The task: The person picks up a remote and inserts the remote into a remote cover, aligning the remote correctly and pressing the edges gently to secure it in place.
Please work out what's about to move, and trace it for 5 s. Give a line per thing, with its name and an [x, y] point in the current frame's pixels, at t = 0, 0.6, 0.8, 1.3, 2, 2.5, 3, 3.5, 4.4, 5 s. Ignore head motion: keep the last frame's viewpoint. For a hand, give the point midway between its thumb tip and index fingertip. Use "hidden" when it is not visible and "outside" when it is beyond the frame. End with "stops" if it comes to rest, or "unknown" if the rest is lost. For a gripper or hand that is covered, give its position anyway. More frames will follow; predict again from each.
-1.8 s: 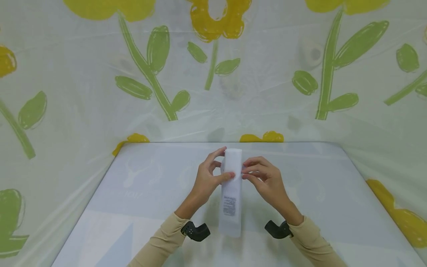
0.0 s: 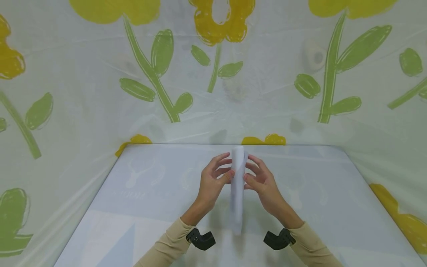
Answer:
white remote control: [238, 185] [240, 187] [240, 187] [236, 187] [239, 190] [239, 191] [236, 192] [232, 189] [235, 196] [236, 195]
translucent silicone remote cover: [238, 193] [240, 194] [240, 194] [236, 194] [239, 197] [238, 199] [235, 199] [232, 195] [235, 203] [236, 203]

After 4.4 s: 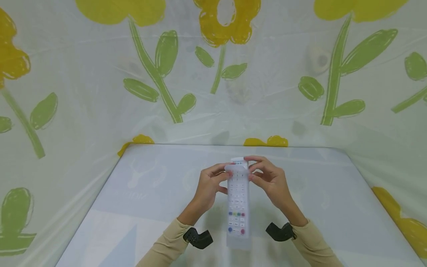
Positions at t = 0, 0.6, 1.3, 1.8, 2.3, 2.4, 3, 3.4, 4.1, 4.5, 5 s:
white remote control: [238, 198] [239, 198] [237, 197] [236, 202] [234, 202] [237, 204] [240, 208] [244, 206] [233, 211] [233, 205] [236, 203]

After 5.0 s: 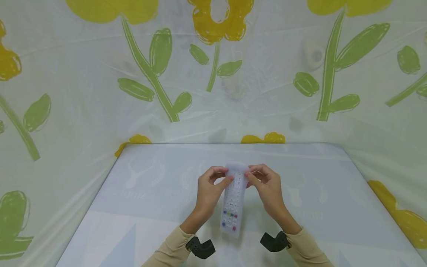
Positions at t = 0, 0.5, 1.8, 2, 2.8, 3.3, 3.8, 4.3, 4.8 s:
white remote control: [234, 200] [232, 195] [237, 192] [239, 193] [239, 196] [241, 198] [237, 197] [236, 201] [237, 201]

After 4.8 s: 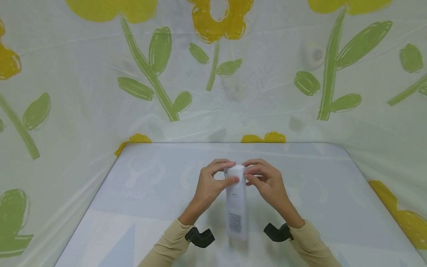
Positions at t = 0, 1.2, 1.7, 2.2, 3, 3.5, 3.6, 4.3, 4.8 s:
left hand: [235, 172] [226, 175] [230, 171] [231, 167] [233, 169] [227, 173] stops

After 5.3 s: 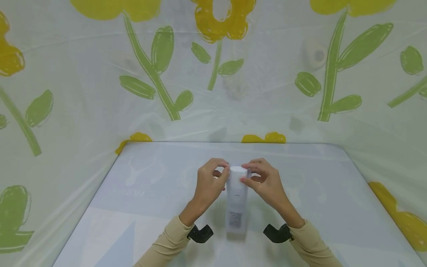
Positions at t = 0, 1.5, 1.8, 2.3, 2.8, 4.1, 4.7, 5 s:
white remote control: [237, 200] [232, 197] [230, 200] [231, 199] [232, 199] [242, 179] [239, 179] [236, 180]
translucent silicone remote cover: [237, 202] [232, 198] [230, 201] [231, 199] [232, 199] [242, 179] [239, 179] [236, 180]
left hand: [227, 169] [228, 173] [229, 176] [229, 174] [227, 168] [235, 210] [232, 201] [229, 196]
right hand: [240, 175] [240, 178] [241, 178] [245, 171] [239, 168] [251, 157] [250, 162] [248, 173]

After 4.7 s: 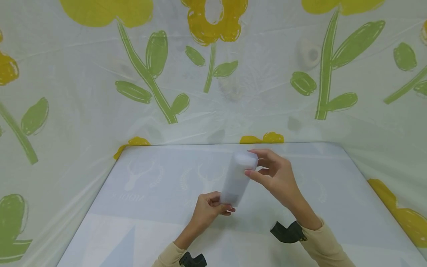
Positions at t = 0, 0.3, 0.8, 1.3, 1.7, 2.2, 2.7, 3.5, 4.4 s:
white remote control: [237, 181] [234, 181] [234, 188] [231, 192] [231, 197] [231, 196] [233, 186] [235, 169] [231, 171]
translucent silicone remote cover: [237, 181] [234, 181] [234, 188] [232, 193] [232, 198] [231, 197] [233, 187] [235, 170] [231, 172]
left hand: [231, 203] [227, 197] [222, 182] [217, 172] [220, 169] [218, 164] [219, 162] [224, 160] [223, 162]
right hand: [246, 163] [244, 175] [241, 190] [243, 200] [242, 195] [238, 194] [239, 183] [240, 168] [235, 169]

